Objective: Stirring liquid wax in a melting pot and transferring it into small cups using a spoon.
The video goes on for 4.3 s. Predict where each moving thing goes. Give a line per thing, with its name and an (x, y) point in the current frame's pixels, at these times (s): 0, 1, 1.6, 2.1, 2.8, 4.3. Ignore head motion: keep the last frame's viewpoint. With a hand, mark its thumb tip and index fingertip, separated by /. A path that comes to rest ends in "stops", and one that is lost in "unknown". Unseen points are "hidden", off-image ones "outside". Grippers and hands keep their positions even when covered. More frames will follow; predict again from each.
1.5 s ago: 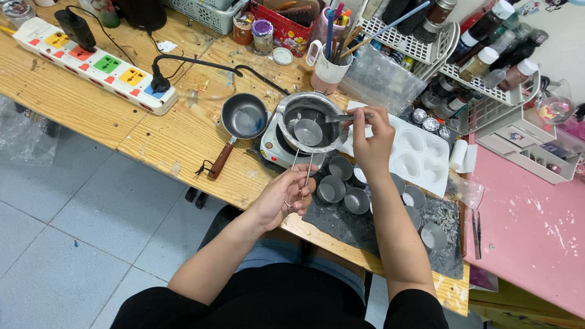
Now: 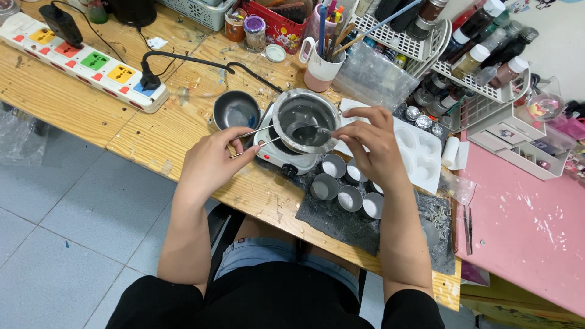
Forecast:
metal spoon: (331, 134) (337, 125) (339, 125) (332, 125) (328, 126) (336, 129)
small round metal cup: (305, 135) (317, 123) (312, 130) (306, 122) (301, 125) (306, 129)
left hand: (259, 150)/(250, 135) (261, 158)/(255, 137) (261, 157)/(254, 134) (265, 161)/(258, 138) stops
right hand: (337, 138)/(335, 135) (342, 131)/(343, 127) (349, 127)/(348, 128) (340, 130)/(338, 128) (338, 130)/(332, 128) (352, 127)/(345, 131)

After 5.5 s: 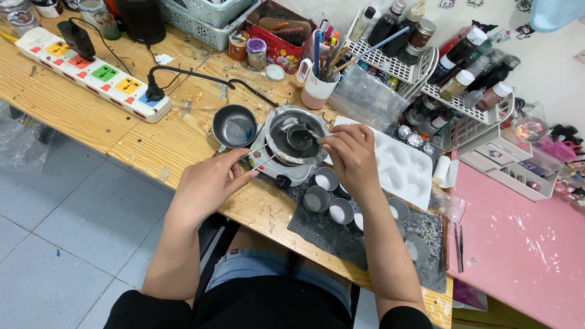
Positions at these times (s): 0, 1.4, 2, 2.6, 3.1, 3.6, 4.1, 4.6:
metal spoon: (316, 138) (328, 134) (326, 141) (329, 140) (317, 156) (319, 142) stops
right hand: (323, 145)/(322, 142) (341, 139)/(339, 140) (338, 136)/(335, 139) (342, 138)/(339, 142) (321, 149)/(320, 149) (326, 144)/(325, 143) (322, 146)/(321, 145) (321, 141)/(322, 143)

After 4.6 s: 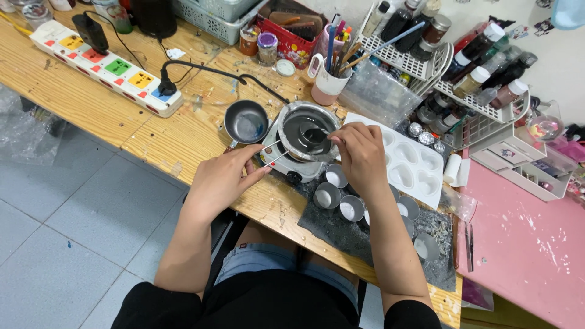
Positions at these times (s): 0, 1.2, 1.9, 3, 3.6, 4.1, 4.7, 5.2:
metal spoon: (330, 136) (333, 129) (328, 160) (316, 139) (331, 152) (331, 159) (327, 151) (318, 135)
small round metal cup: (314, 138) (311, 134) (310, 146) (304, 143) (310, 143) (312, 145) (301, 143) (300, 131)
left hand: (268, 171)/(260, 149) (277, 179)/(269, 166) (297, 175)/(308, 180) (303, 178)/(313, 181) stops
right hand: (332, 137)/(333, 139) (343, 122)/(339, 125) (338, 180)/(338, 174) (316, 138)/(318, 138) (342, 164)/(340, 162) (339, 179)/(338, 172) (339, 172)/(339, 168) (322, 140)/(319, 135)

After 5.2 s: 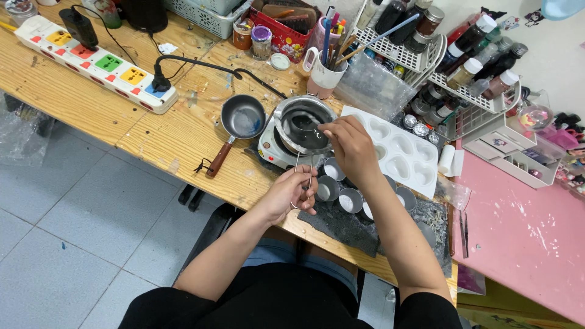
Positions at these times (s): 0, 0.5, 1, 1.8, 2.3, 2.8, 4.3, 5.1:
metal spoon: (321, 127) (332, 124) (336, 125) (343, 128) (333, 128) (328, 132) (326, 148) (344, 130)
small round metal cup: (303, 123) (313, 126) (316, 130) (322, 129) (316, 124) (308, 134) (303, 139) (310, 138)
right hand: (325, 132)/(323, 127) (339, 129)/(338, 128) (342, 123)/(341, 125) (354, 128)/(351, 128) (337, 133)/(337, 130) (330, 133)/(330, 131) (334, 151)/(333, 151) (351, 123)/(345, 126)

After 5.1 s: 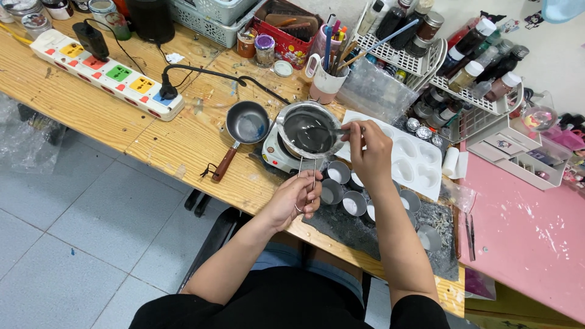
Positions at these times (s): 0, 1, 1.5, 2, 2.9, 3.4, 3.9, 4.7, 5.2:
metal spoon: (346, 132) (343, 127) (355, 120) (341, 131) (341, 130) (344, 131) (333, 137) (346, 133) (339, 135)
right hand: (352, 124)/(346, 128) (364, 121)/(351, 125) (399, 119)/(383, 121) (371, 117)/(357, 124) (348, 132)/(346, 132) (358, 127)/(352, 131) (342, 133)/(339, 137) (369, 127)/(356, 131) (348, 132)/(344, 138)

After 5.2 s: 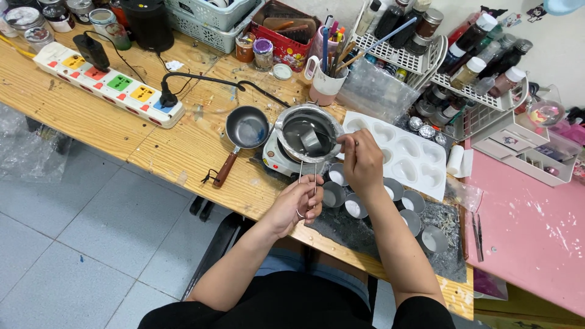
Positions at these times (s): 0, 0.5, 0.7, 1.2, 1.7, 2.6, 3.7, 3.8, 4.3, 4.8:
steel melting pot with wire handle: (309, 133) (310, 134) (310, 134) (309, 135) (310, 134) (310, 134) (310, 135) (310, 135) (312, 134) (322, 135)
metal spoon: (337, 139) (344, 137) (344, 137) (342, 138) (338, 140) (349, 129) (342, 140) (345, 138) (340, 137) (352, 140)
right hand: (346, 135)/(342, 141) (368, 125)/(356, 132) (371, 125)/(358, 132) (373, 132)/(359, 137) (357, 132)/(347, 137) (366, 129)/(360, 130) (364, 135)/(353, 139) (367, 134)/(354, 136) (350, 134)/(345, 135) (443, 182)/(450, 177)

